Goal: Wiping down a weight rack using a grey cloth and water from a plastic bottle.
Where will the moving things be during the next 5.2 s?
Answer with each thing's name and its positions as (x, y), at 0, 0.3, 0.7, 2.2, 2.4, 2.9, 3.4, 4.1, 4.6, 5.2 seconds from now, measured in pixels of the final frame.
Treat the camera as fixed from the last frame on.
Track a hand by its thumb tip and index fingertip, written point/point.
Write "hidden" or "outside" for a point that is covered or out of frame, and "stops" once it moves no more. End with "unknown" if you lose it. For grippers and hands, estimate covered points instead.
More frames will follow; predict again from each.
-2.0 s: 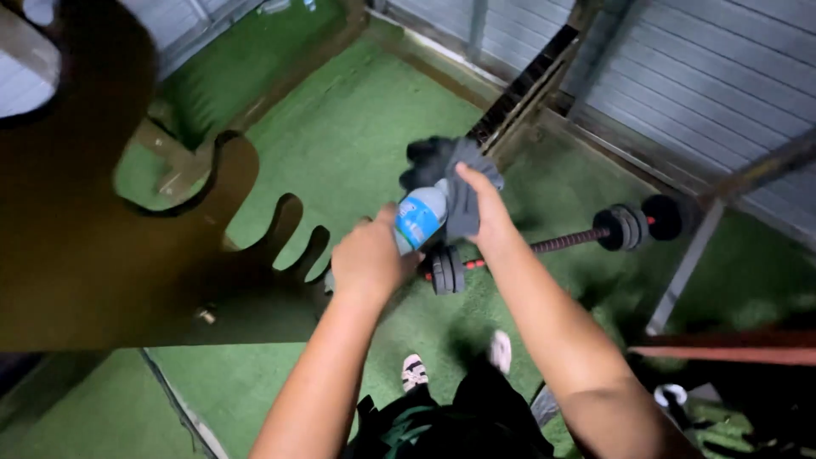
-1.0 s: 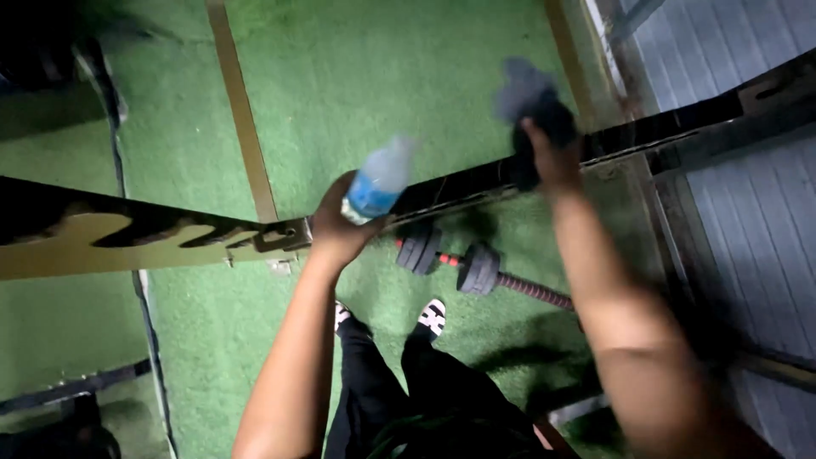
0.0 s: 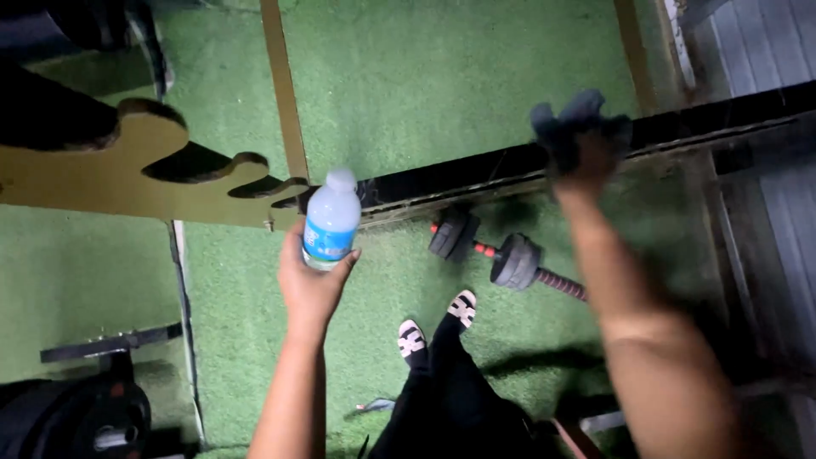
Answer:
plastic water bottle with blue label: (330, 232) (345, 232) (381, 215) (541, 146) (541, 143) (539, 144) (471, 178) (308, 252) (291, 258) (292, 257)
dark grey cloth: (576, 130) (384, 168) (520, 147) (752, 90) (800, 69) (566, 171) (711, 135) (370, 168) (333, 163) (328, 174)
left hand: (356, 253)/(311, 225) (371, 254)/(327, 227) (406, 236)/(363, 204) (565, 153)/(531, 125) (568, 152)/(533, 126) (561, 156)/(529, 127) (502, 192)/(448, 147) (348, 255)/(289, 241) (327, 269)/(270, 248) (325, 274)/(268, 251)
right hand: (544, 162)/(560, 141) (372, 211)/(370, 181) (515, 171)/(522, 154) (740, 99)/(768, 97) (803, 78)/(812, 79) (569, 175)/(550, 156) (672, 136)/(693, 136) (399, 203)/(385, 180) (316, 192)/(320, 162) (316, 197)/(306, 177)

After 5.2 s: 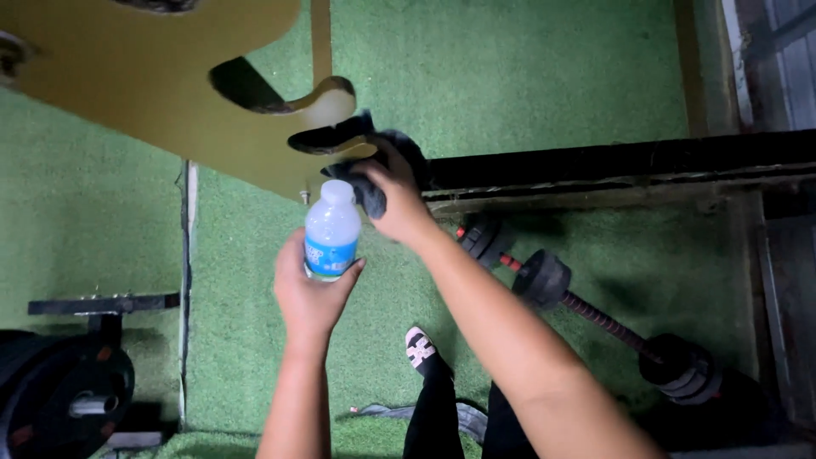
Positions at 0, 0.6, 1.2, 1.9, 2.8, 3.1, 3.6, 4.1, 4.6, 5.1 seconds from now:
plastic water bottle with blue label: (331, 242) (325, 243) (319, 246) (329, 234) (471, 163) (531, 178) (587, 162) (569, 172) (558, 176) (561, 182)
dark grey cloth: (377, 166) (371, 163) (379, 173) (391, 160) (587, 144) (773, 147) (756, 165) outside (753, 203) (691, 212)
left hand: (360, 264)/(310, 233) (356, 264)/(307, 232) (351, 261)/(301, 229) (359, 251)/(312, 216) (498, 193)/(457, 140) (537, 207)/(518, 153) (599, 190)/(579, 141) (585, 201)/(565, 149) (574, 203)/(561, 155) (577, 207)/(561, 161)
right hand: (362, 187)/(356, 166) (355, 197)/(351, 181) (384, 206)/(382, 183) (407, 205)/(400, 183) (571, 175)/(580, 159) (768, 169)/(786, 152) (720, 186)/(762, 182) outside (755, 219)/(777, 214) (644, 227)/(662, 214)

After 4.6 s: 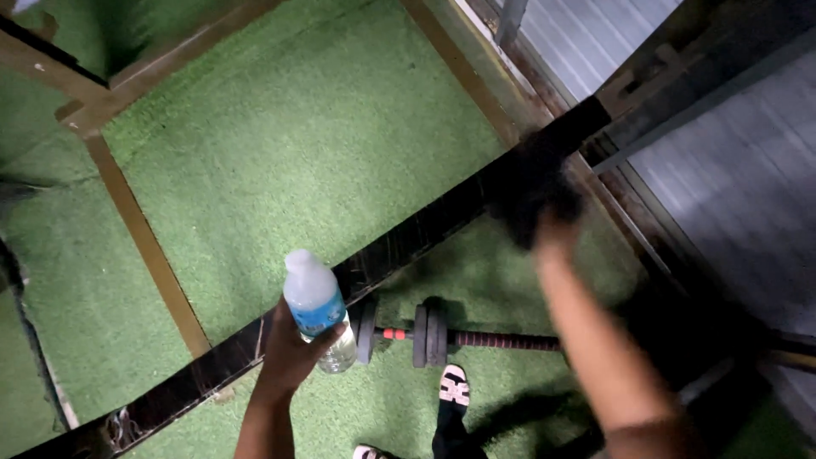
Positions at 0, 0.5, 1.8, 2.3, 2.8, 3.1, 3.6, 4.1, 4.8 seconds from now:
plastic water bottle with blue label: (318, 309) (327, 307) (323, 317) (321, 321) (361, 315) (364, 301) (272, 374) (179, 456) outside
dark grey cloth: (535, 191) (504, 210) (586, 187) (480, 228) (551, 197) (466, 231) (346, 278) (276, 318) (242, 360)
left hand: (343, 327)/(314, 284) (350, 325)/(322, 282) (351, 339)/(322, 298) (348, 345)/(317, 299) (385, 331)/(360, 289) (395, 320)/(358, 275) (312, 393)/(257, 349) outside/(159, 443) outside
right hand: (542, 207)/(557, 191) (476, 241)/(485, 222) (561, 202)/(573, 188) (473, 239)/(471, 226) (553, 186)/(538, 171) (445, 245)/(457, 226) (326, 325)/(330, 292) (255, 358)/(259, 324) (259, 383)/(250, 354)

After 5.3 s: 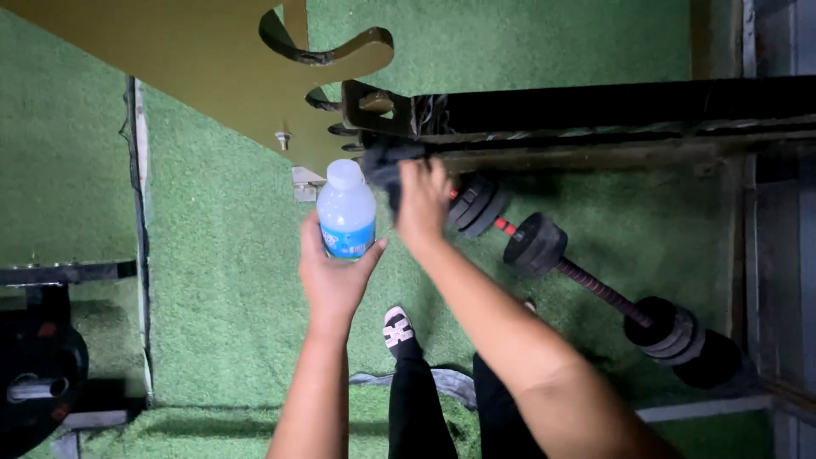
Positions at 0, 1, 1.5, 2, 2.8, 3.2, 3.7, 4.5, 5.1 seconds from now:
plastic water bottle with blue label: (345, 222) (366, 222) (399, 224) (401, 214) (591, 189) (593, 186) (582, 185) (526, 226) (461, 200)
dark grey cloth: (393, 166) (458, 193) (473, 184) (495, 170) (667, 148) outside (662, 140) (607, 186) (521, 152)
left hand: (383, 240)/(327, 207) (397, 242)/(349, 208) (427, 243)/(386, 206) (427, 230)/(387, 196) (600, 213)/(583, 161) (603, 213)/(588, 157) (589, 213)/(576, 160) (551, 238)/(528, 222) (485, 214)/(456, 173)
right hand: (402, 196)/(406, 166) (475, 206)/(486, 178) (486, 171)/(477, 172) (528, 153)/(506, 135) (666, 145)/(683, 141) (726, 125)/(733, 113) (706, 150)/(693, 131) (617, 177)/(604, 154) (551, 140)/(517, 124)

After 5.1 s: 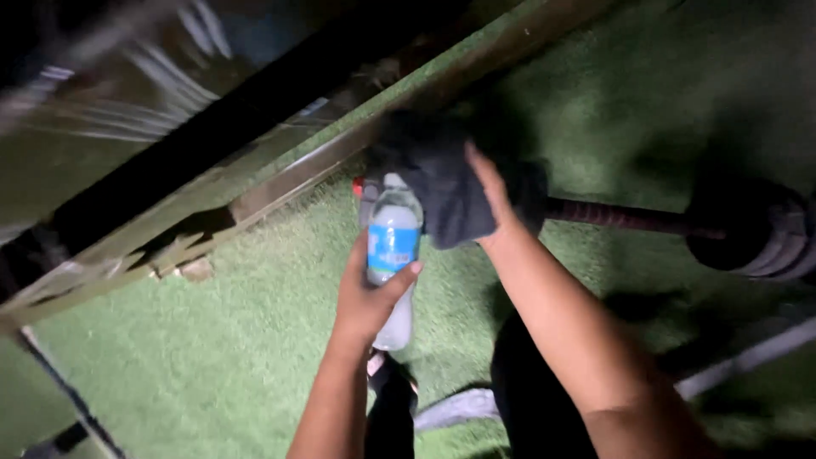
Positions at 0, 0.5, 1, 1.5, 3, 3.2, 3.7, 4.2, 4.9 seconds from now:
plastic water bottle with blue label: (393, 259) (274, 280) (260, 252) (254, 244) (509, 173) (532, 173) (606, 182) (710, 183) (696, 122)
dark grey cloth: (440, 176) (435, 26) (268, 169) (391, 95) (549, 43) (635, 3) (604, 152) (739, 186) (734, 105)
left hand: (419, 268)/(379, 227) (318, 286)/(263, 264) (306, 263)/(247, 231) (301, 259)/(243, 230) (542, 204)/(501, 148) (556, 208)/(522, 142) (618, 215)/(601, 156) (700, 215)/(708, 162) (730, 140)/(699, 103)
right hand: (465, 154)/(426, 147) (425, 66)/(438, 39) (276, 197)/(267, 178) (344, 122)/(354, 98) (534, 68)/(527, 54) (591, 49)/(588, 19) (608, 154)/(605, 137) (761, 208)/(746, 183) (751, 96)/(729, 82)

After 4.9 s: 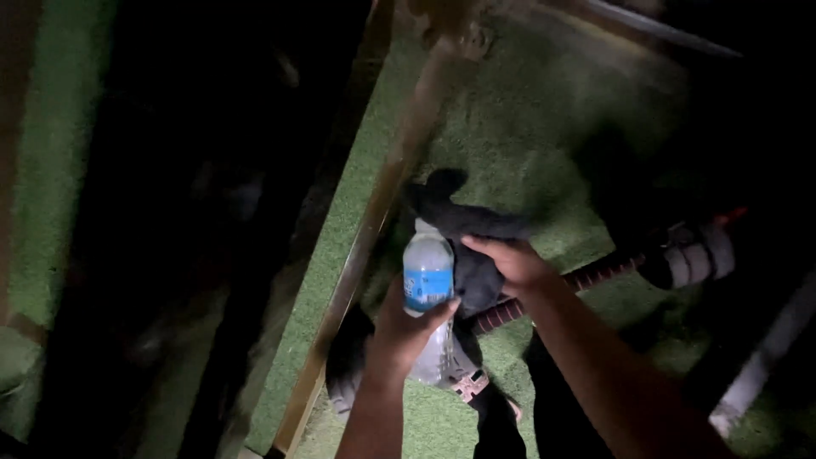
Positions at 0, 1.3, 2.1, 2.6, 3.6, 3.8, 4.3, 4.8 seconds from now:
plastic water bottle with blue label: (428, 296) (387, 205) (404, 248) (594, 212) hidden hidden hidden hidden
dark grey cloth: (469, 240) (440, 107) (463, 248) (774, 129) hidden hidden hidden hidden
left hand: (457, 302)/(430, 268) (411, 213)/(376, 196) (437, 261)/(383, 231) (643, 283)/(533, 168) unknown
right hand: (472, 230)/(455, 222) (423, 138)/(420, 105) (440, 248)/(432, 251) outside/(815, 43) unknown

